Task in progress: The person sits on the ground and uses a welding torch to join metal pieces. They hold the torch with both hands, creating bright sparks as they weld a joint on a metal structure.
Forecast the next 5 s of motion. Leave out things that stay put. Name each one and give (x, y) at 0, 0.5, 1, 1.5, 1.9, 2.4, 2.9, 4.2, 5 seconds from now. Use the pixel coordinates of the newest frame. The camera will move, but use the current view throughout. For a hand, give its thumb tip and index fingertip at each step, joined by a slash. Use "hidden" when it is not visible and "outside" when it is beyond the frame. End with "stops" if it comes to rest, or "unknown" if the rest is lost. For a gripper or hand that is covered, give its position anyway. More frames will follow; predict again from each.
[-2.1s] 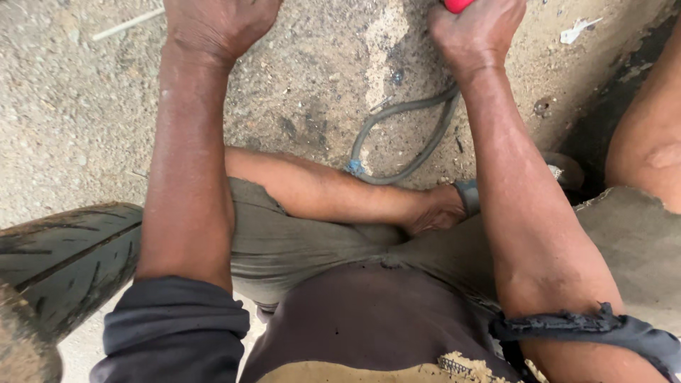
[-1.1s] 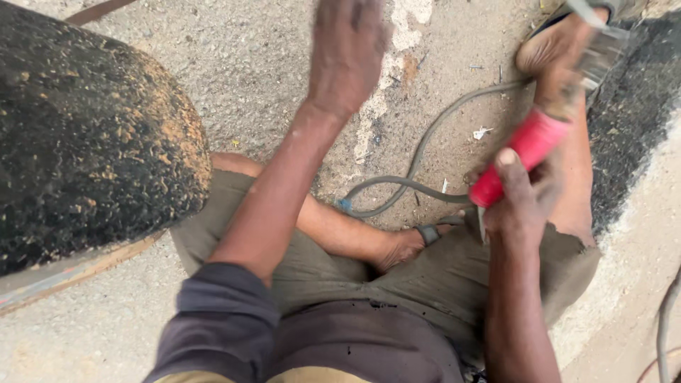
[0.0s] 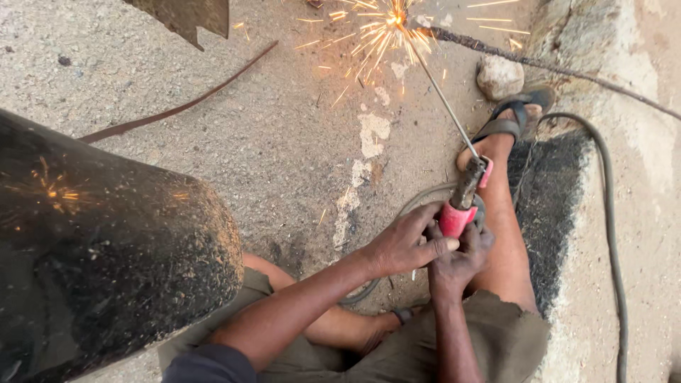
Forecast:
red electrode holder with welding rod: (458, 214) (462, 209) (468, 212) (468, 210) (470, 214) (465, 214) (465, 212) (462, 211) (509, 235)
left hand: (453, 247)/(449, 205) (456, 248)/(454, 201) (461, 251)/(459, 202) (462, 251)/(453, 201) (462, 255)/(455, 203) (457, 252)/(456, 202) (459, 254)/(450, 199) (466, 248)/(454, 199) (517, 266)/(507, 217)
right hand: (432, 224)/(456, 213) (435, 221)/(461, 207) (440, 223)/(470, 209) (442, 222)/(466, 210) (443, 223)/(470, 209) (439, 223)/(468, 209) (439, 225)/(464, 213) (446, 221)/(473, 208) (494, 271)/(535, 274)

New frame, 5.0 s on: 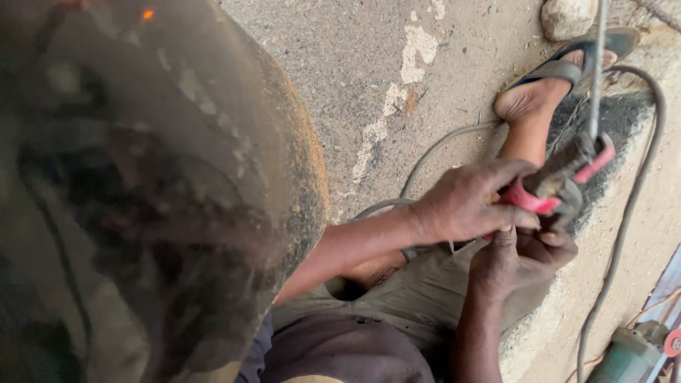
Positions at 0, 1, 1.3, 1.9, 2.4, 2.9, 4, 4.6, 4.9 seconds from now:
red electrode holder with welding rod: (534, 193) (410, 114) (400, 95) (402, 87) (401, 87) (404, 90) (510, 104) (503, 80) (495, 80)
left hand: (536, 225)/(539, 174) (435, 132)/(405, 111) (416, 109)/(395, 96) (416, 103)/(394, 91) (415, 102)/(394, 88) (416, 105)/(397, 90) (495, 170)/(484, 96) (489, 149)/(478, 67) (479, 146)/(467, 71)
right hand: (507, 226)/(543, 233) (423, 149)/(434, 115) (409, 126)/(421, 93) (410, 120)/(422, 87) (409, 119)/(422, 87) (411, 122)/(425, 90) (482, 143)/(485, 112) (473, 113)/(475, 92) (465, 114)/(475, 88)

